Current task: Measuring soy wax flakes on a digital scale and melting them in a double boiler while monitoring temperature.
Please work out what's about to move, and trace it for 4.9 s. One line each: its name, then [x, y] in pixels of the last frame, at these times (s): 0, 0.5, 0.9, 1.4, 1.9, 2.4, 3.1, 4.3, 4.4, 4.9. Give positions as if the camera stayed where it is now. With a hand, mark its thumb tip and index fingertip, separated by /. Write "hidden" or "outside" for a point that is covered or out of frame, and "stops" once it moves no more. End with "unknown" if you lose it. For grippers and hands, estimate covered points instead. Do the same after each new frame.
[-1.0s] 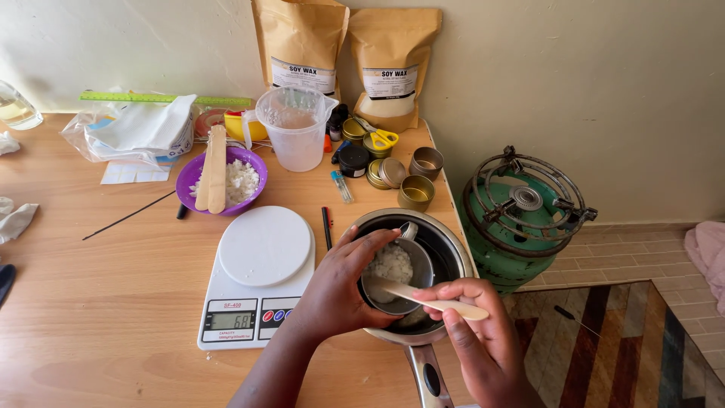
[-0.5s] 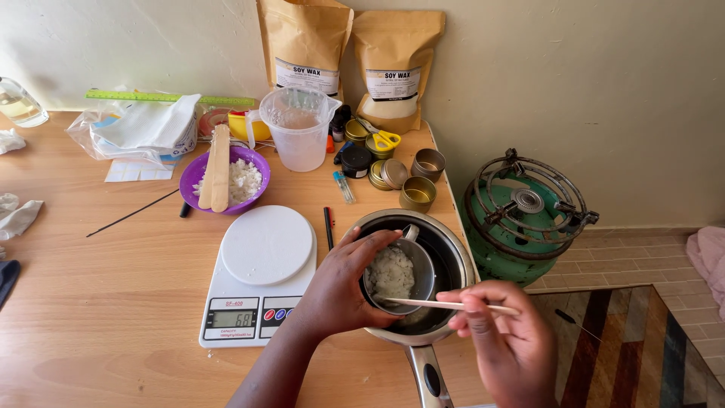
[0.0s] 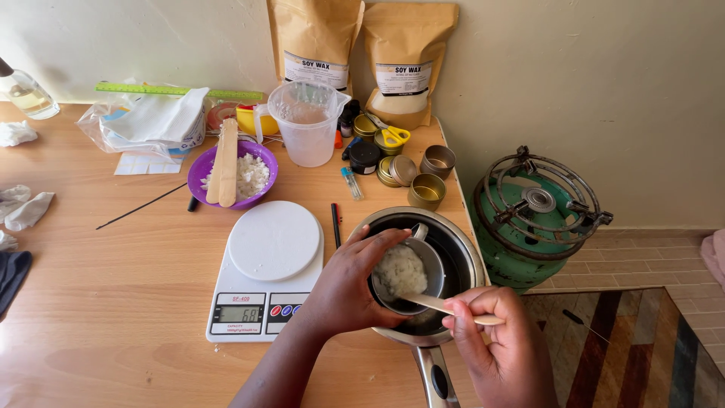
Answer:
wooden stirring stick: [446, 306] [461, 286] [455, 297] [443, 285] [440, 298] [444, 298] [445, 283] [471, 299] [470, 296] [450, 299]
right hand: [459, 310]/[459, 312] [492, 299]/[484, 300] [488, 296]/[480, 299] [466, 299]/[462, 295] [464, 303]/[457, 306] [461, 283]/[462, 292] [463, 299]/[457, 297] [493, 299]/[482, 302] [499, 294]/[482, 295] [463, 297]/[449, 293]

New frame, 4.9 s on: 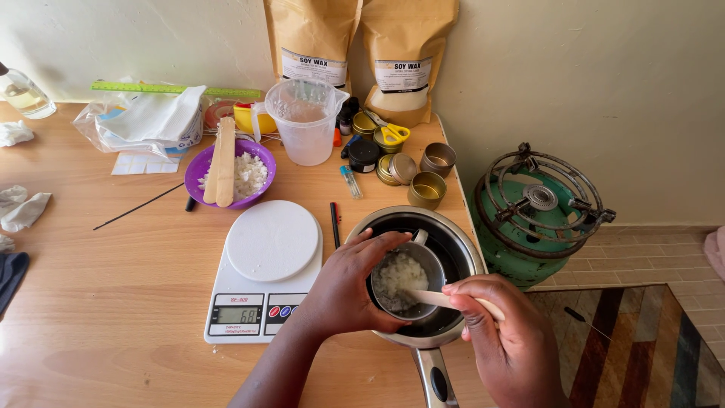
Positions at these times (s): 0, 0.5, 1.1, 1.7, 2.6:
wooden stirring stick: [449, 301] [452, 282] [419, 317] [430, 319] [451, 321]
left hand: [411, 325]/[409, 237] [419, 323]/[401, 237] [416, 310]/[398, 230] [377, 260]/[388, 235] [383, 265]/[374, 274]
right hand: [462, 300]/[448, 295] [453, 303]/[469, 263] [382, 312]/[426, 241] [402, 317]/[408, 245] [424, 330]/[418, 294]

